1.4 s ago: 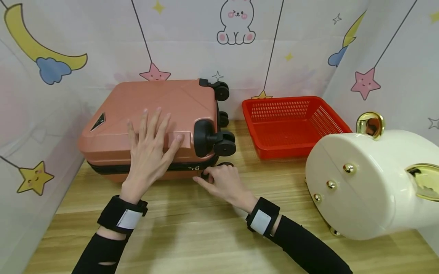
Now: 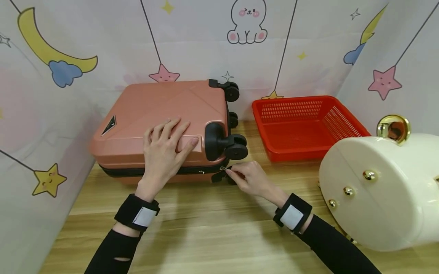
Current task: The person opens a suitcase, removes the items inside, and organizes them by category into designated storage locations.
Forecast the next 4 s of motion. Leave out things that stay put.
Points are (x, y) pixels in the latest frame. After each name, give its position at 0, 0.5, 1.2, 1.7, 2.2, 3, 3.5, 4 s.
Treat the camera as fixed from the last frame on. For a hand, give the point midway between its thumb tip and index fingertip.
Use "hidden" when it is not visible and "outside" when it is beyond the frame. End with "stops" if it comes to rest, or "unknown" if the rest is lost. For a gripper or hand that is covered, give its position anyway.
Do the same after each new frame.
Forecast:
pink hard-shell suitcase: (167, 129) (167, 129) (166, 132) (163, 136) (163, 137) (161, 144) stops
left hand: (190, 131) (189, 131) (189, 137) (224, 152) (230, 179) (194, 211) (184, 218) (167, 214)
right hand: (228, 176) (233, 169) (226, 189) (219, 200) (228, 190) (240, 160) (242, 158) (244, 162)

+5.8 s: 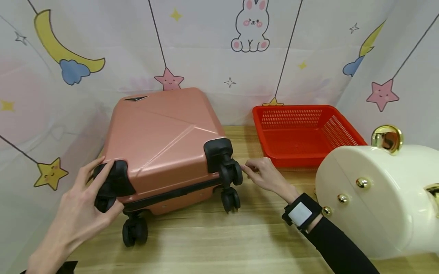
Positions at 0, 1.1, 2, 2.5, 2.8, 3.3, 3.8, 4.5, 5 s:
pink hard-shell suitcase: (167, 148) (178, 150) (176, 148) (176, 148) (176, 149) (172, 150) (170, 151) (168, 146) (168, 146)
left hand: (117, 180) (109, 173) (111, 143) (194, 182) (195, 186) (183, 191) (123, 203) (80, 169) (182, 146)
right hand: (240, 172) (239, 179) (224, 191) (223, 192) (223, 190) (228, 176) (236, 169) (226, 192) (224, 195)

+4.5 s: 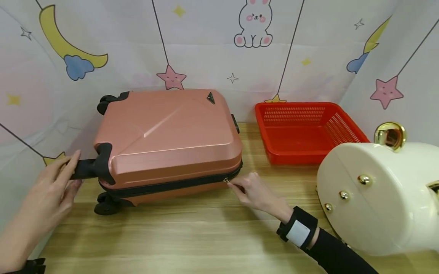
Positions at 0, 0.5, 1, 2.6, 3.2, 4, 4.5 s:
pink hard-shell suitcase: (170, 142) (170, 142) (169, 143) (165, 146) (166, 144) (164, 148) (164, 150)
left hand: (83, 163) (184, 141) (190, 141) unknown
right hand: (228, 188) (225, 191) (228, 195) (238, 201) (244, 173) (236, 187) (234, 190)

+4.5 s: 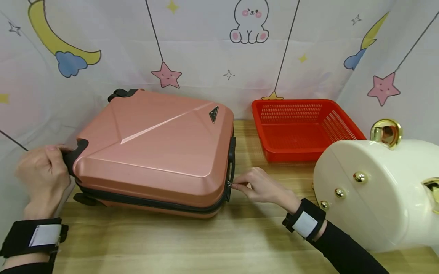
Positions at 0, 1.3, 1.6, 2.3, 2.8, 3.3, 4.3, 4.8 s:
left hand: (61, 148) (204, 186) (206, 188) (208, 182) (210, 179) (213, 184) (217, 195) (211, 196)
right hand: (229, 189) (229, 192) (230, 196) (230, 200) (234, 182) (227, 201) (234, 145) (236, 145)

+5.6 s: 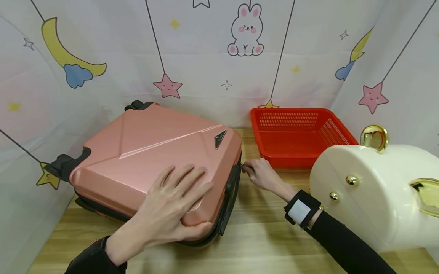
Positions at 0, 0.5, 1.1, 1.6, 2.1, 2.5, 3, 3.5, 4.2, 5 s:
left hand: (209, 202) (209, 198) (209, 199) (209, 199) (209, 202) (205, 214) (152, 168) (85, 138) (80, 150) (88, 155)
right hand: (240, 169) (246, 162) (240, 144) (222, 136) unknown

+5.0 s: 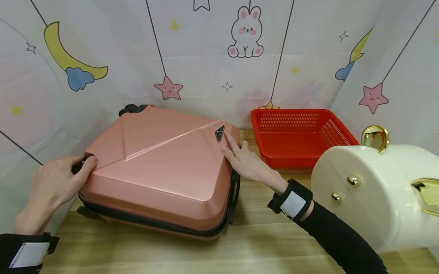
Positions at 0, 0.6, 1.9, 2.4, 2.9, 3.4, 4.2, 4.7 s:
pink hard-shell suitcase: (163, 164) (169, 161) (178, 164) (178, 162) (178, 162) (182, 161) (183, 158) (187, 159)
left hand: (90, 157) (93, 157) (114, 171) (101, 131) (109, 121) (103, 127) (99, 142) (102, 145)
right hand: (220, 139) (226, 132) (236, 151) (233, 159) (228, 160) (233, 153) (242, 141) (249, 137)

